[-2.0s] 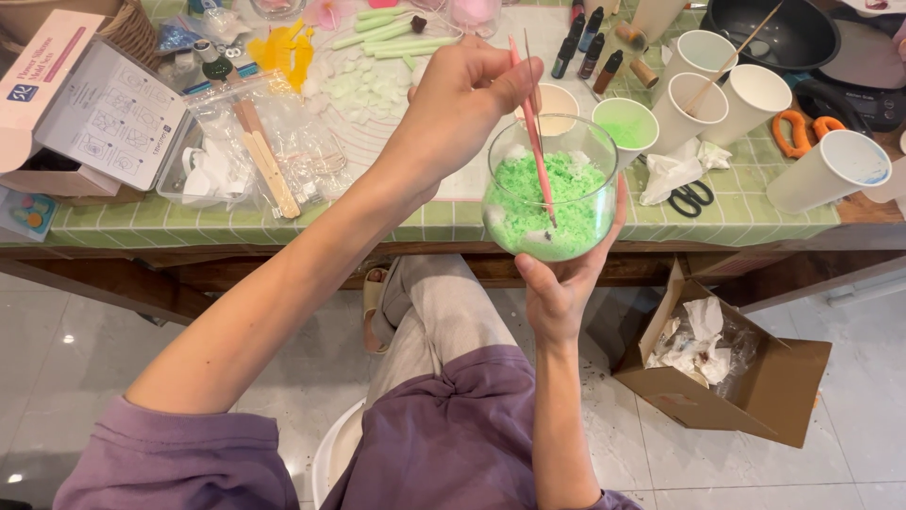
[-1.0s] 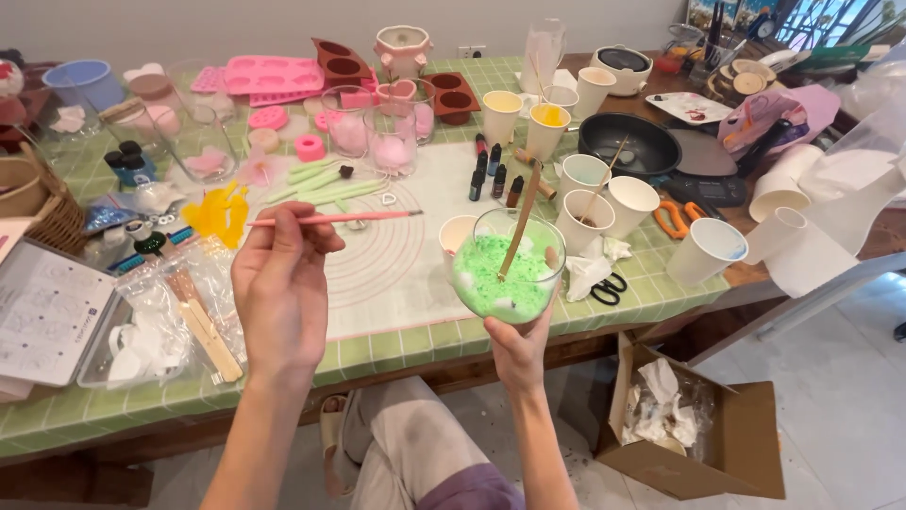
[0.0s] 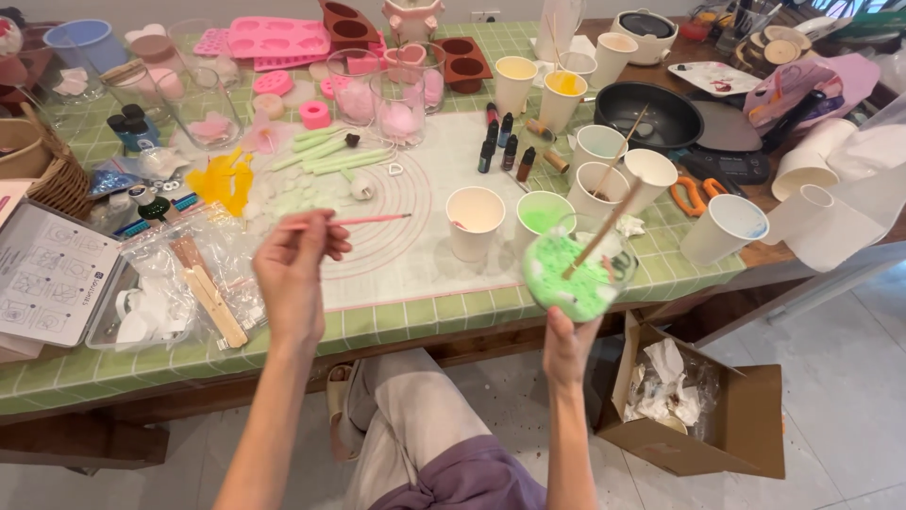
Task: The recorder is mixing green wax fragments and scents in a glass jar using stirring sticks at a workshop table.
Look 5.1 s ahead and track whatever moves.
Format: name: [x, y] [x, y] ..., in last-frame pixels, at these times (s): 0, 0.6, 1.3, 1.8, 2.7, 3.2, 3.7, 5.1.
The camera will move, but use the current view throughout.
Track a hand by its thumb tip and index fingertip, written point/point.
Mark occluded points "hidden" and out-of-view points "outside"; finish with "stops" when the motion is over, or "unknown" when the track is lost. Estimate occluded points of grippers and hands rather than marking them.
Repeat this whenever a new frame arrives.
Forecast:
glass jar of green wax with wooden wick: [576, 271] [630, 306] [606, 296] [608, 294] [592, 287] [587, 284] [586, 282] [560, 280]
thin pink paintbrush: [350, 221] [516, 264] hidden hidden hidden hidden hidden hidden
pink plastic stirring spatula: [460, 225] [460, 225] [460, 225] [461, 217] [457, 207] [456, 215] [451, 208] [521, 235]
left hand: [319, 216]/[331, 212] [507, 270]/[507, 267] [482, 247]/[465, 226] [471, 214]/[473, 204] [452, 190]/[454, 186] [455, 197]/[456, 198] [441, 189]/[447, 192] [500, 196]/[511, 211]
right hand: [549, 313]/[600, 259] [602, 345]/[638, 302] [588, 340]/[621, 290] [587, 337]/[626, 286] [569, 330]/[611, 278] [567, 326]/[609, 276] [562, 322]/[606, 273] [540, 328]/[579, 267]

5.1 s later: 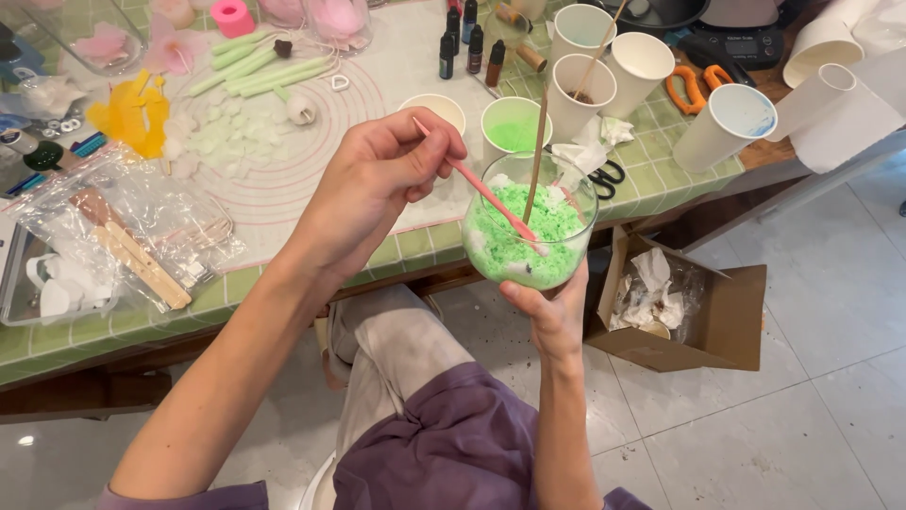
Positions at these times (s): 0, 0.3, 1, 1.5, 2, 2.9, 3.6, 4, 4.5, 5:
pink plastic stirring spatula: [476, 181] [480, 199] [477, 215] [481, 216] [480, 217] [483, 217] [482, 221] [476, 227] stops
left hand: [440, 136]/[456, 154] [447, 154]/[457, 171] [448, 172]/[455, 197] [450, 181]/[456, 207] [447, 184]/[454, 211] [450, 186]/[453, 211] [454, 188]/[461, 211] [465, 209]/[471, 219] [457, 199]/[469, 210] [444, 192]/[460, 205]
right hand: [506, 286]/[552, 208] [501, 293]/[545, 210] [497, 297]/[542, 204] [498, 296]/[547, 201] [499, 295]/[546, 202] [498, 297]/[548, 200] [495, 303]/[557, 192] [490, 306]/[558, 193] stops

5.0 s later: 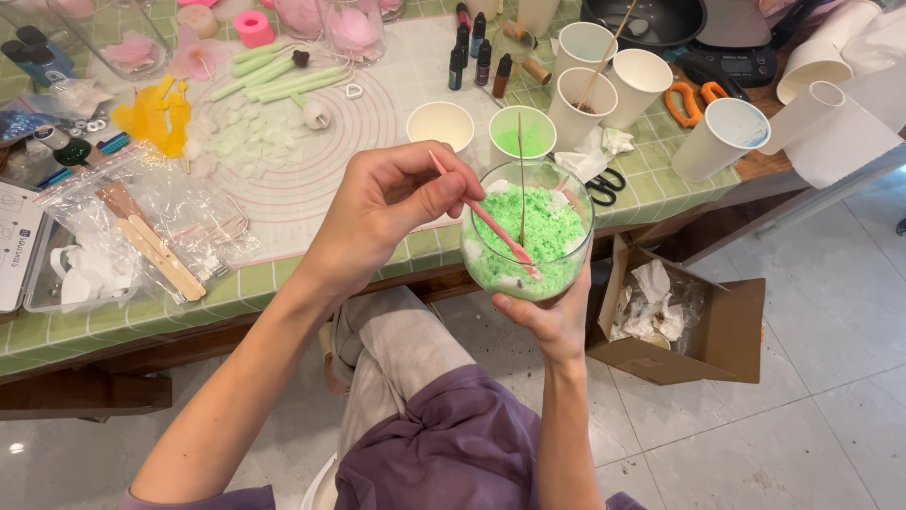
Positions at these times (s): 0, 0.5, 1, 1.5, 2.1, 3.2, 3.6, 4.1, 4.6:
glass jar of green wax with wooden wick: [527, 232] [529, 232] [527, 232] [527, 231] [524, 234] [584, 233] [581, 230] [569, 226] [555, 228]
pink plastic stirring spatula: [484, 215] [482, 217] [483, 212] [486, 210] [492, 206] [436, 148] [413, 133] [428, 138] [496, 187]
left hand: [460, 181]/[474, 195] [451, 177]/[455, 205] [457, 169]/[455, 201] [462, 166]/[461, 197] [478, 181]/[488, 193] [438, 134]/[440, 144] [389, 108]/[401, 117] [372, 96]/[393, 108] [454, 139]/[476, 156]
right hand: [498, 298]/[562, 194] [501, 298]/[564, 193] [501, 298]/[564, 192] [500, 297]/[561, 191] [498, 300]/[559, 194] [545, 282]/[618, 207] [542, 280]/[614, 207] [533, 277]/[605, 199] [524, 289]/[587, 197]

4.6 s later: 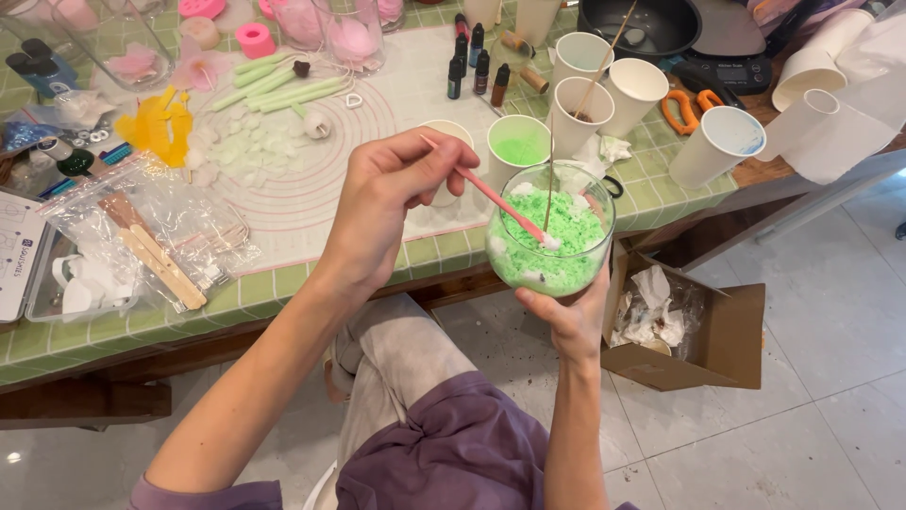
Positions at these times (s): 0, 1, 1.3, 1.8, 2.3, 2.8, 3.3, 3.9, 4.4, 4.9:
pink plastic stirring spatula: [490, 193] [502, 226] [502, 225] [505, 229] [505, 231] [502, 229] [505, 232] [509, 230] [505, 223] [502, 222]
left hand: [448, 145]/[470, 161] [471, 187]/[480, 208] [469, 187]/[476, 211] [471, 193]/[473, 221] [472, 196]/[474, 223] [471, 195]/[473, 221] [475, 198]/[480, 224] [478, 191]/[484, 219] [478, 184]/[482, 214] [474, 183]/[476, 211]

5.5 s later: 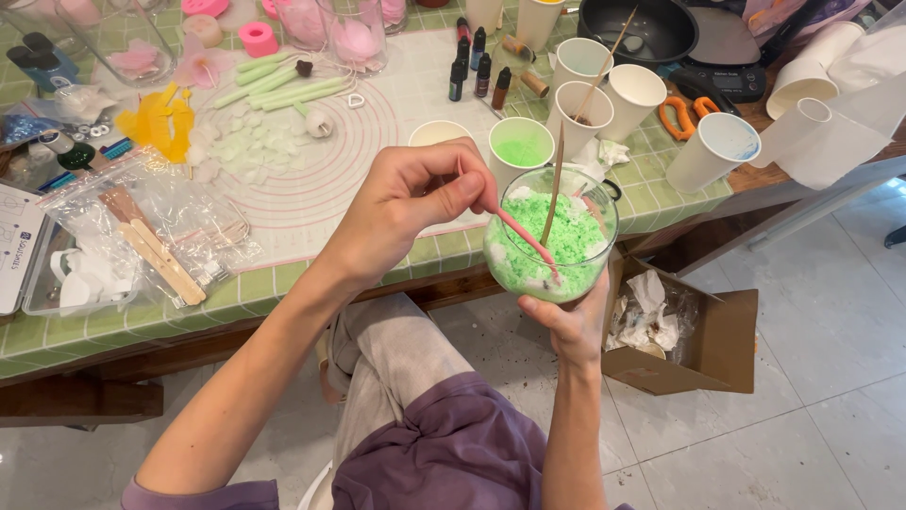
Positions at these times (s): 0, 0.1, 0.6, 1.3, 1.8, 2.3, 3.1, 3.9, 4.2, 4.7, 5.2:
glass jar of green wax with wooden wick: [549, 237] [550, 237] [550, 237] [549, 239] [554, 239] [577, 237] [569, 243] [553, 247] [548, 244] [559, 251] [559, 244]
pink plastic stirring spatula: [510, 221] [509, 222] [510, 221] [511, 224] [510, 196] [391, 104] [432, 155] [516, 188] [533, 212] [558, 226] [550, 226]
left hand: [480, 183]/[482, 212] [482, 183]/[483, 212] [480, 180]/[481, 210] [484, 182]/[484, 211] [466, 154]/[477, 182] [351, 86]/[373, 94] [430, 161]/[436, 162] [472, 130]/[488, 161] [514, 145]/[525, 177] [581, 149]/[572, 182] [563, 153]/[562, 186]
right hand: [526, 300]/[578, 200] [526, 300]/[578, 200] [527, 302]/[580, 203] [523, 303]/[580, 209] [527, 303]/[582, 211] [550, 292]/[603, 217] [543, 300]/[598, 220] [529, 310]/[578, 217] [525, 307]/[571, 222] [520, 302]/[560, 230] [525, 295]/[567, 225]

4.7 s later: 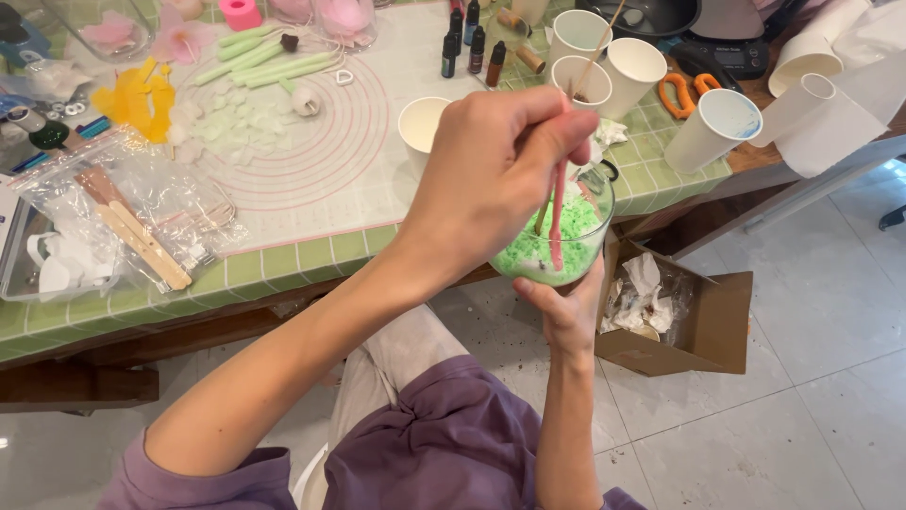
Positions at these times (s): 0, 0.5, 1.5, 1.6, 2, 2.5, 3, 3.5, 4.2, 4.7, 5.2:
glass jar of green wax with wooden wick: [558, 231] [558, 224] [569, 239] [571, 240] [573, 243] [572, 247] stops
pink plastic stirring spatula: [559, 201] [551, 201] [561, 237] [561, 242] [563, 243] [560, 249] hidden hidden [554, 259] stops
left hand: [586, 119]/[575, 156] [566, 123]/[564, 160] [646, 119]/[620, 117] [646, 130]/[626, 120] [655, 124]/[633, 124] [649, 132]/[636, 129] [656, 148]/[646, 132] [657, 140]/[644, 129] [659, 147]/[650, 130] stops
right hand: [518, 283]/[559, 210] [523, 275]/[566, 205] [519, 263]/[565, 205] [522, 261]/[567, 205] [525, 264]/[568, 208] [523, 266]/[566, 210] stops

